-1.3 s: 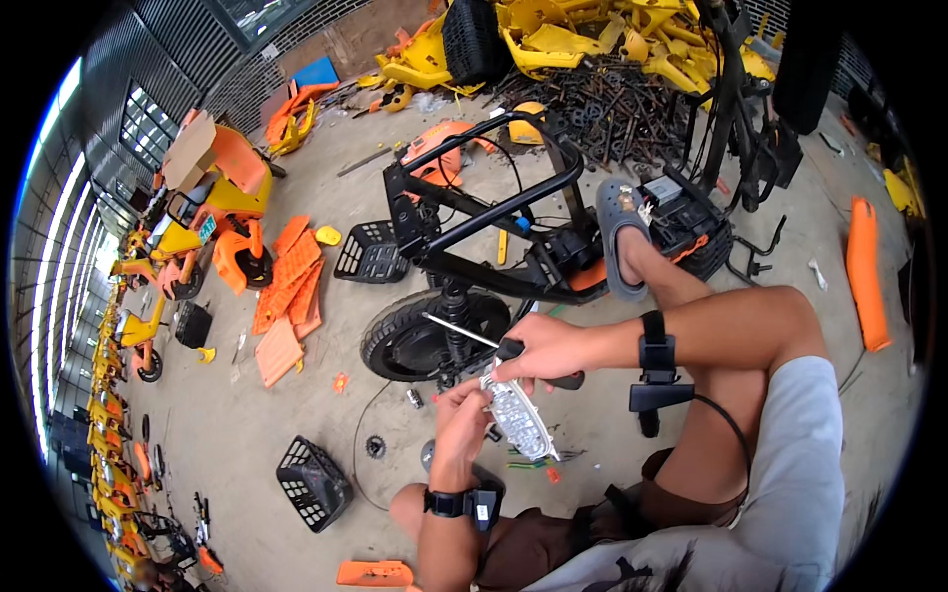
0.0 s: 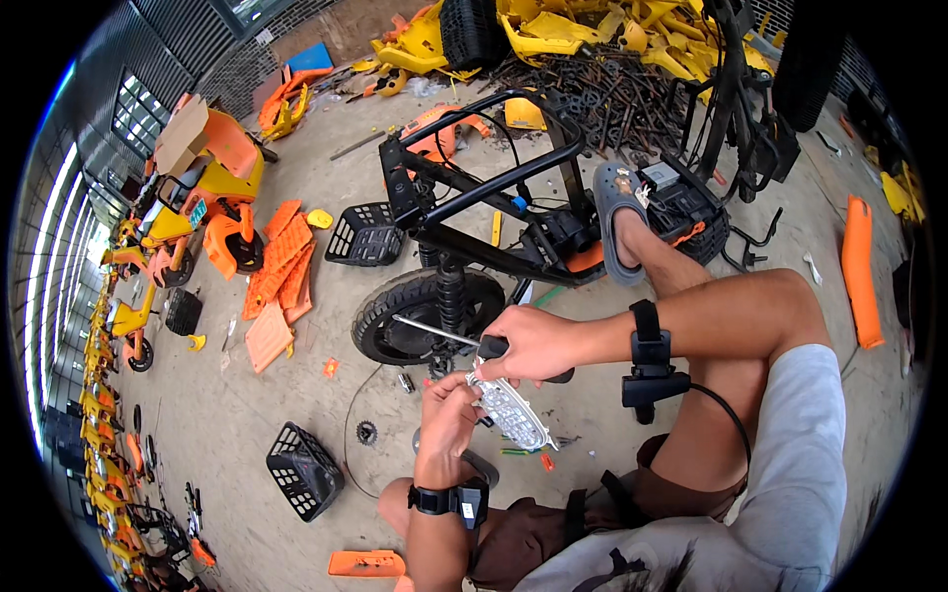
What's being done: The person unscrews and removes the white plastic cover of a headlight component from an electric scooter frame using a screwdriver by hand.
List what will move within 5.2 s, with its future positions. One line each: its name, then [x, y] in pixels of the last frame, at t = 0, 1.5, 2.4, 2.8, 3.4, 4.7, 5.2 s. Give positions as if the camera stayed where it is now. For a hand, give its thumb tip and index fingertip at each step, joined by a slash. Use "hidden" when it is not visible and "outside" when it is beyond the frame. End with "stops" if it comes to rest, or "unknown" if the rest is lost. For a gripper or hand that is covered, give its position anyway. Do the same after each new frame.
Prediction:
white and clear headlight unit: [511, 411] [511, 415] [518, 412] [511, 417] [508, 416] [499, 376] [501, 374]
black and red screwdriver: [486, 346] [485, 348] [490, 345] [481, 350] [483, 351] [494, 303] [500, 294]
left hand: [475, 390]/[485, 378] [476, 390]/[485, 378] [474, 392]/[486, 378] [474, 395]/[484, 374] [467, 398]/[483, 384] [433, 392]/[445, 377] [433, 395]/[436, 382]
right hand: [483, 374]/[497, 373] [484, 375]/[504, 373] [487, 372]/[509, 372] [481, 379]/[502, 374] [482, 379]/[504, 379] [481, 338]/[489, 335] [484, 327]/[499, 330]

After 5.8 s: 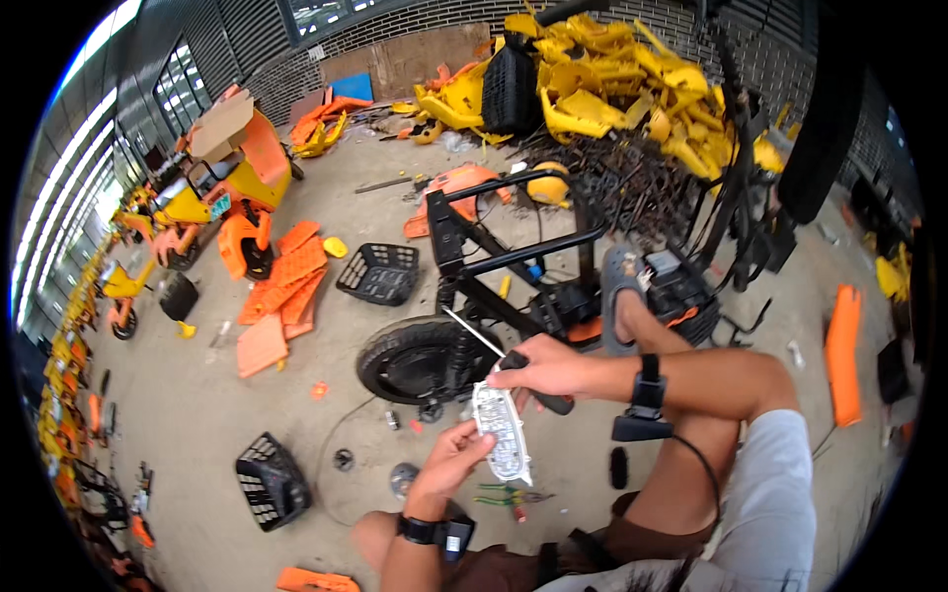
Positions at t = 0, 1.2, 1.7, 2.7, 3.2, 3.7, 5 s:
white and clear headlight unit: [501, 431] [393, 396] stops
black and red screwdriver: [510, 360] [501, 398] [518, 383] [461, 335] [458, 347] [453, 350] [460, 357]
left hand: [485, 434]/[492, 418] [359, 401]/[394, 378] [364, 394]/[407, 368] [353, 372]/[394, 363] [358, 370]/[406, 371] [365, 373]/[405, 381] [370, 372]/[406, 385]
right hand: [491, 382]/[495, 388] [513, 411]/[498, 385] [535, 408]/[527, 380] [497, 308]/[504, 297] [488, 318]/[497, 305] [481, 323]/[490, 316] [491, 330]/[492, 321]

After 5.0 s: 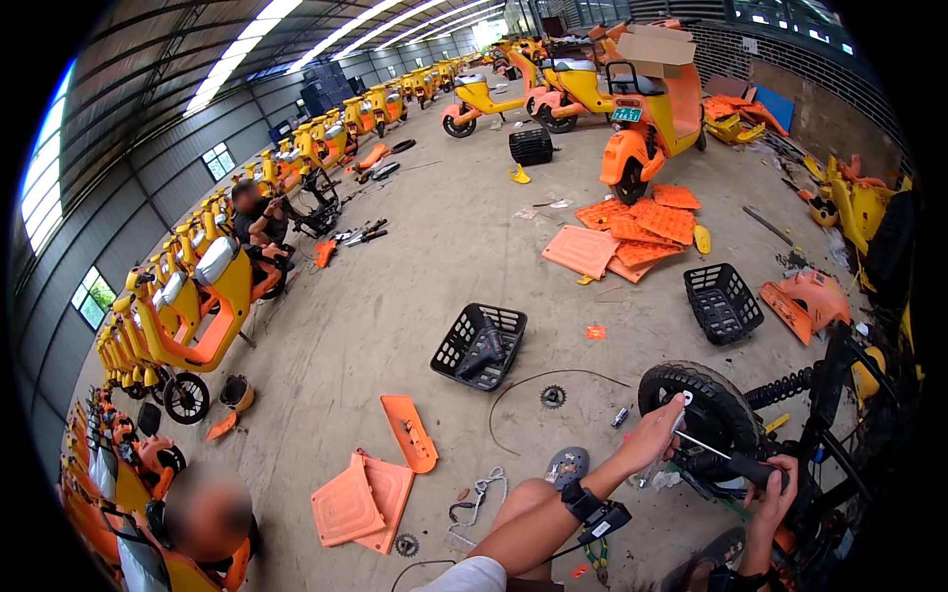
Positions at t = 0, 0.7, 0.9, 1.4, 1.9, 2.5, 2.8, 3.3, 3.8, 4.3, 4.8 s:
white and clear headlight unit: [674, 429] [671, 428] [659, 424] [661, 436] [655, 425] [667, 421] [660, 428] [644, 445] [646, 441] [644, 436] [649, 432]
black and red screwdriver: [735, 460] [730, 468] [721, 458] [715, 471] [716, 465] [717, 472] [719, 472] [722, 476] [723, 474] [722, 471] [741, 459]
left hand: [679, 395]/[682, 430] [677, 395]/[681, 428] [662, 378]/[674, 414] [646, 379]/[681, 422] [659, 392]/[669, 416] [668, 392]/[673, 424] [670, 390]/[671, 425] [655, 391]/[666, 433] [654, 387]/[664, 430] [649, 383]/[662, 424] [627, 368]/[673, 409]
right hand: [772, 471]/[776, 462] [765, 474]/[766, 474] [750, 472]/[759, 464] [740, 492]/[757, 480] [753, 472]/[749, 477] [742, 491]/[752, 483] [744, 489]/[752, 484] [730, 500]/[758, 482] [727, 503]/[763, 480] [727, 500]/[765, 468] [768, 484]/[774, 473]

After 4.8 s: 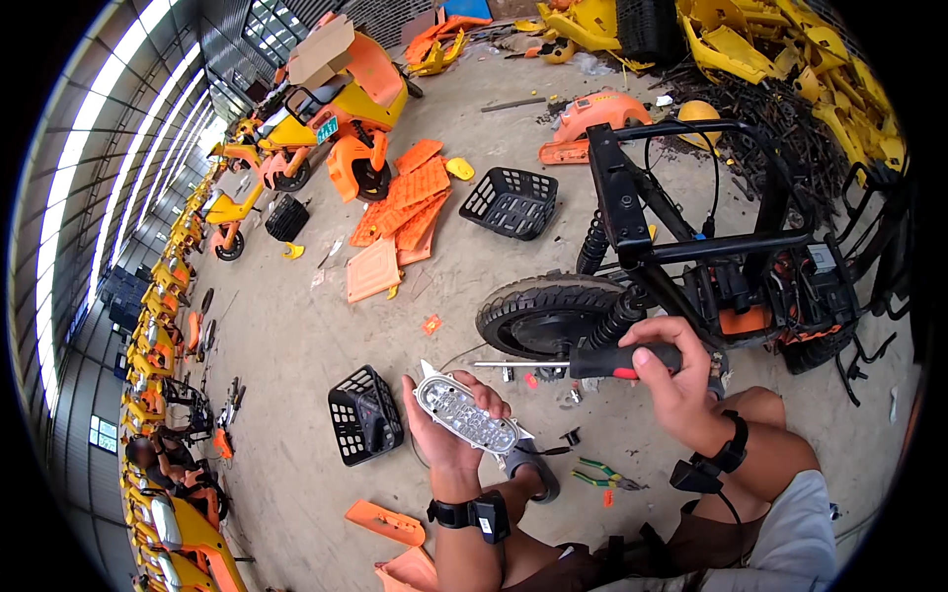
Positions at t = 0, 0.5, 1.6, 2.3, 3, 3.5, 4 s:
white and clear headlight unit: [468, 414] [472, 409] [478, 401] [489, 408] [490, 399] [504, 396] [514, 391]
black and red screwdriver: [578, 363] [567, 382] [572, 382] [570, 388] [577, 371] [589, 373] [599, 370]
left hand: [400, 382]/[465, 381] [402, 383]/[469, 378] [429, 380]/[483, 376] [460, 372]/[497, 386] [470, 373]/[498, 384] [476, 361]/[512, 371] [492, 352]/[522, 368]
right hand: [638, 356]/[636, 338] [623, 377]/[624, 364] [620, 380]/[626, 367] [611, 385]/[619, 375] [624, 344]/[623, 349] [636, 350]/[635, 349] [642, 353]/[640, 347]

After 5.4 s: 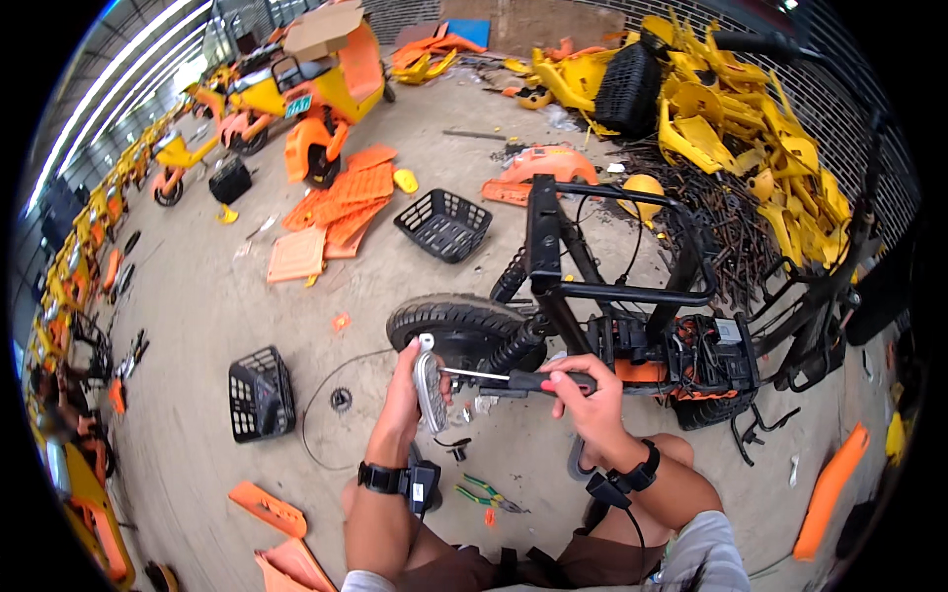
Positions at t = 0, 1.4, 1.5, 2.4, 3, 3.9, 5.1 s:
white and clear headlight unit: [430, 388] [413, 342] [408, 338] [414, 353] [442, 366] [443, 341] [432, 344]
black and red screwdriver: [517, 379] [499, 362] [503, 365] [466, 406] [478, 402] [472, 381] [469, 396]
left hand: [407, 342]/[440, 369] [367, 333]/[386, 329] [367, 326]/[384, 326] [366, 343]/[392, 345] [394, 350]/[435, 351] [447, 366]/[469, 354] [431, 361]/[437, 365]
right hand: [554, 378]/[552, 372] [545, 378]/[524, 364] [536, 396]/[516, 367] [469, 434]/[461, 410] [476, 425]/[477, 396] [471, 413]/[470, 387] [467, 423]/[467, 395]

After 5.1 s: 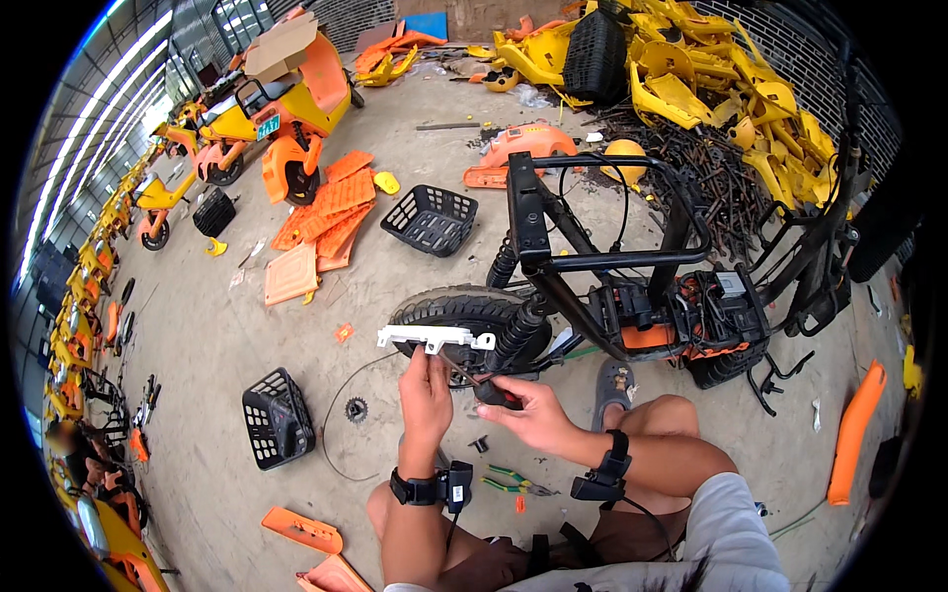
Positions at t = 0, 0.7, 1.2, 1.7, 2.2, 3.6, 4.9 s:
white and clear headlight unit: [434, 339] [434, 344] [464, 326] [465, 323] [462, 324] [433, 339] [455, 338]
black and red screwdriver: [478, 386] [486, 380] [502, 365] [505, 364] [511, 364] [492, 377] [489, 393]
left hand: [436, 356]/[442, 359] [434, 373]/[440, 361] [474, 379]/[475, 374] [467, 388]/[467, 385] [485, 392]/[484, 382] [374, 353]/[423, 347] [402, 352]/[447, 344]
right hand: [480, 413]/[477, 386] [490, 408]/[485, 379] [502, 392]/[502, 364] [505, 391]/[506, 363] [512, 386]/[512, 358] [494, 398]/[488, 380] [492, 418]/[490, 386]

